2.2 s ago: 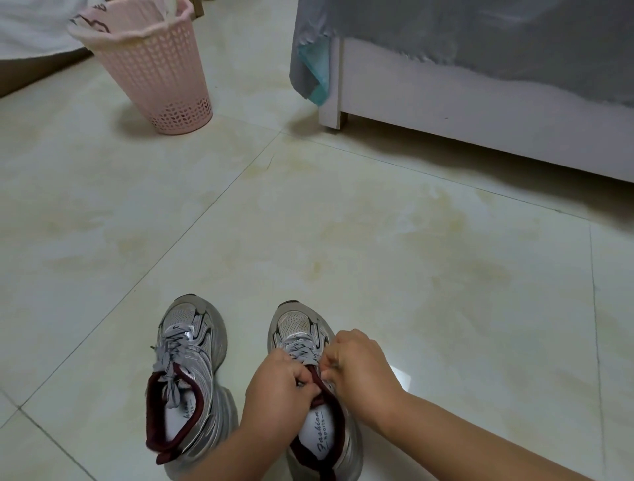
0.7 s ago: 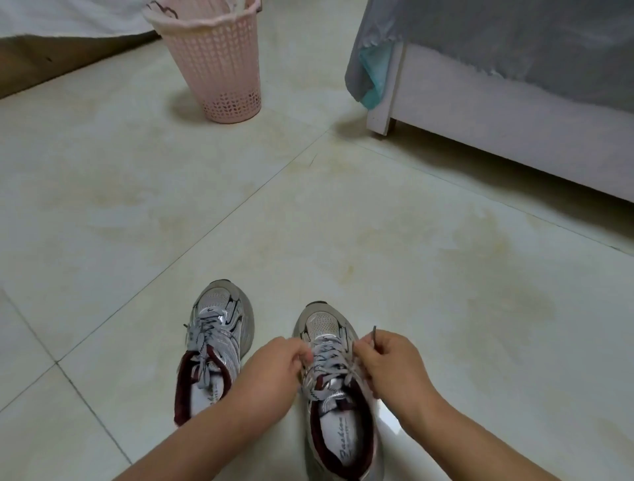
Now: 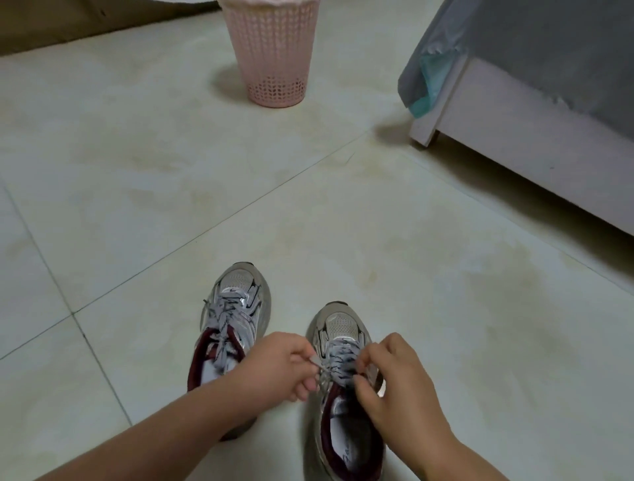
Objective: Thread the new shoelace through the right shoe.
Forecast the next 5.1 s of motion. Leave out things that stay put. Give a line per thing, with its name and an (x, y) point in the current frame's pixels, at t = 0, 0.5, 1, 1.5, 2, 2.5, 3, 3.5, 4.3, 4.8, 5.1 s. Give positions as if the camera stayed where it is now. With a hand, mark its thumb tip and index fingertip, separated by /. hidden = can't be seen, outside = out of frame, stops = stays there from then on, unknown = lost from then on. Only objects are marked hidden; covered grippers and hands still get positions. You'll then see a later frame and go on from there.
silver sneaker with maroon lining: (345, 392) (340, 385) (339, 384) (341, 386) (342, 385) (342, 388) (340, 395) (341, 407) (342, 382) stops
gray shoelace: (341, 361) (338, 360) (336, 358) (338, 358) (340, 357) (339, 361) (336, 360) (345, 376) (343, 383) (340, 373) (340, 374)
left hand: (315, 365)/(319, 369) (319, 378)/(318, 376) (327, 377)/(323, 387) (332, 373)/(326, 387) (334, 371)/(316, 384) (335, 383)/(323, 392) (339, 401)/(321, 393) (332, 392)/(322, 374) (338, 349)/(339, 352) (322, 349)/(324, 356) (321, 346)/(326, 350)
right hand: (352, 374)/(353, 372) (320, 397)/(328, 403) (330, 397)/(327, 394) (329, 396)/(325, 391) (343, 396)/(329, 395) (336, 392)/(330, 394) (335, 384)/(339, 397) (379, 368)/(380, 379) (350, 347)/(342, 351) (364, 359)/(355, 359) (358, 355)/(357, 358)

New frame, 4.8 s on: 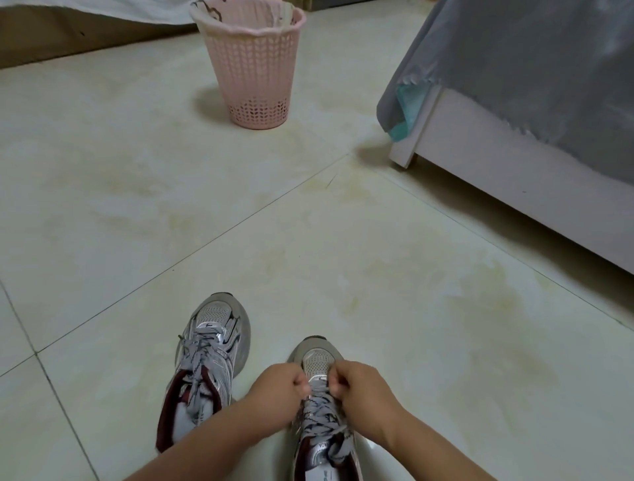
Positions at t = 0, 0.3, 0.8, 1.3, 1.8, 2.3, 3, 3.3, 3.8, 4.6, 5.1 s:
gray shoelace: (321, 411) (320, 413) (322, 427) (326, 424) (325, 427) (322, 418) (322, 419) (325, 426) (325, 421) (326, 415) (325, 414)
left hand: (302, 385)/(305, 394) (302, 382)/(305, 389) (308, 386)/(308, 387) (323, 397)/(311, 404) (323, 397)/(321, 397) (290, 402)/(294, 420) (301, 404)/(299, 418) (326, 413)/(326, 412) (291, 411)/(296, 424) (313, 397)/(303, 416) (304, 399)/(299, 411)
right hand: (346, 394)/(336, 396) (339, 390)/(338, 395) (335, 394)/(328, 398) (333, 399)/(337, 406) (325, 397)/(320, 401) (344, 402)/(352, 416) (342, 402)/(349, 412) (321, 411)/(324, 416) (350, 412)/(351, 423) (341, 400)/(351, 415) (344, 404)/(357, 413)

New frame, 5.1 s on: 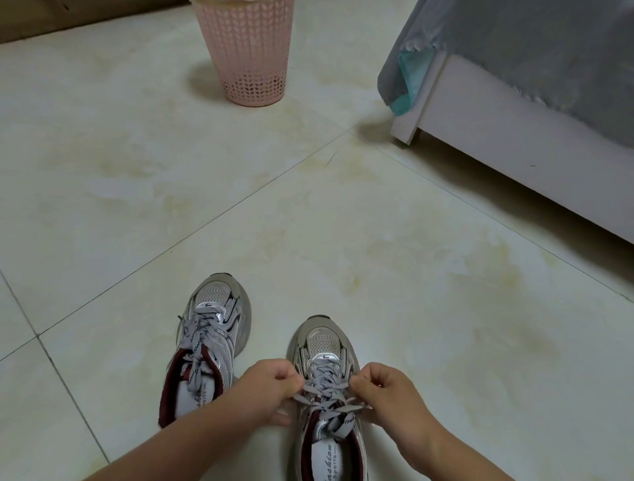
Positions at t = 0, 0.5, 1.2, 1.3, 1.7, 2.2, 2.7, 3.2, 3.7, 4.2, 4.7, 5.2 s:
silver sneaker with maroon lining: (326, 401) (326, 401) (326, 401) (326, 401) (326, 401) (326, 401) (326, 401) (330, 414) (332, 417) (334, 411) stops
gray shoelace: (327, 391) (334, 390) (332, 391) (331, 384) (330, 388) (332, 383) (337, 388) (341, 388) (346, 377) (347, 386) (346, 385) (340, 365)
left hand: (305, 376)/(300, 388) (328, 384)/(322, 378) (308, 386)/(305, 398) (332, 389)/(315, 404) (299, 381)/(308, 396) (328, 386)/(314, 397) (331, 392)/(321, 398) (321, 422)/(318, 392) outside/(322, 443) (336, 395)/(331, 403) (355, 372)/(355, 380) (345, 368)/(349, 349)
right hand: (346, 381)/(359, 389) (335, 385)/(341, 391) (363, 388)/(369, 402) (342, 383)/(349, 392) (357, 378)/(366, 393) (336, 383)/(350, 396) (345, 392)/(354, 377) (393, 347)/(393, 365) (372, 360)/(369, 356) (347, 438)/(342, 391) (363, 372)/(370, 398) (333, 394)/(339, 398)

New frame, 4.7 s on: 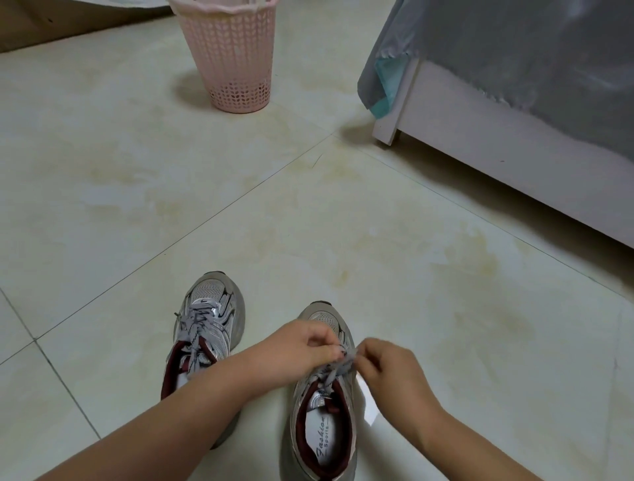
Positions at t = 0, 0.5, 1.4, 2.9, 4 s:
gray shoelace: (336, 364) (330, 346) (331, 332) (330, 353) (326, 360)
left hand: (343, 352)/(343, 357) (334, 349)/(337, 332) (337, 301)/(349, 290) (333, 341)/(333, 355) (319, 360)/(308, 371)
right hand: (351, 353)/(357, 375) (324, 374)/(329, 376) (320, 337)/(336, 368) (339, 338)/(346, 353) (332, 372)/(353, 387)

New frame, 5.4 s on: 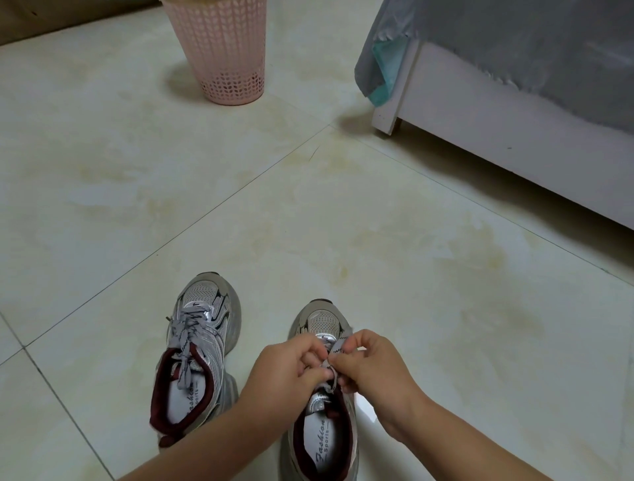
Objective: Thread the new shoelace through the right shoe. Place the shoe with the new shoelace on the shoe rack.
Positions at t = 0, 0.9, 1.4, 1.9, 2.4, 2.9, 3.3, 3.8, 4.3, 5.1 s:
silver sneaker with maroon lining: (323, 390) (323, 390) (323, 390) (322, 380) (309, 355) (312, 345) (321, 324) (328, 273) hidden hidden
silver sneaker with maroon lining: (195, 353) (195, 353) (195, 353) (195, 360) (226, 363) (232, 368) (250, 357) (238, 285) hidden hidden
gray shoelace: (330, 359) (322, 361) (322, 364) (322, 363) (304, 326) (302, 326) (307, 303) (319, 232) hidden hidden
left hand: (328, 371)/(332, 366) (318, 376)/(324, 372) (307, 344)/(309, 343) (226, 345)/(204, 343) (268, 404)/(258, 368) (228, 378)/(227, 346) (240, 368)/(243, 335) (219, 286)/(211, 269) unknown
right hand: (329, 360)/(341, 352) (319, 363)/(327, 372) (335, 385)/(350, 403) outside/(295, 450) (283, 409)/(297, 391) (244, 384)/(292, 360) (294, 352)/(303, 347) (285, 299)/(309, 290) unknown

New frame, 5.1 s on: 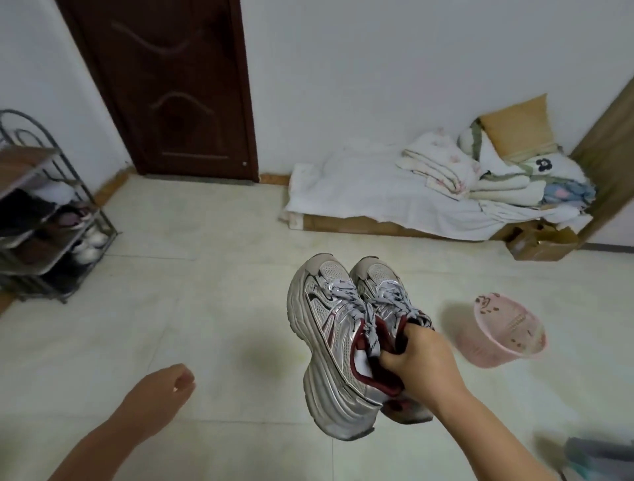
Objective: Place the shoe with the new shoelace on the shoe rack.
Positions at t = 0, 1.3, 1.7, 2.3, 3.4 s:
silver sneaker with maroon lining: (392, 327) (127, 157) (101, 125) (20, 114) outside
silver sneaker with maroon lining: (337, 345) (105, 187) (84, 152) (4, 141) outside
gray shoelace: (394, 300) (107, 134) (81, 104) outside outside
left hand: (194, 382)/(196, 386) (29, 220)/(35, 222) (17, 189)/(20, 188) outside outside
right hand: (377, 349)/(401, 354) (119, 171)/(125, 165) (95, 136)/(100, 128) (15, 122)/(21, 116) outside

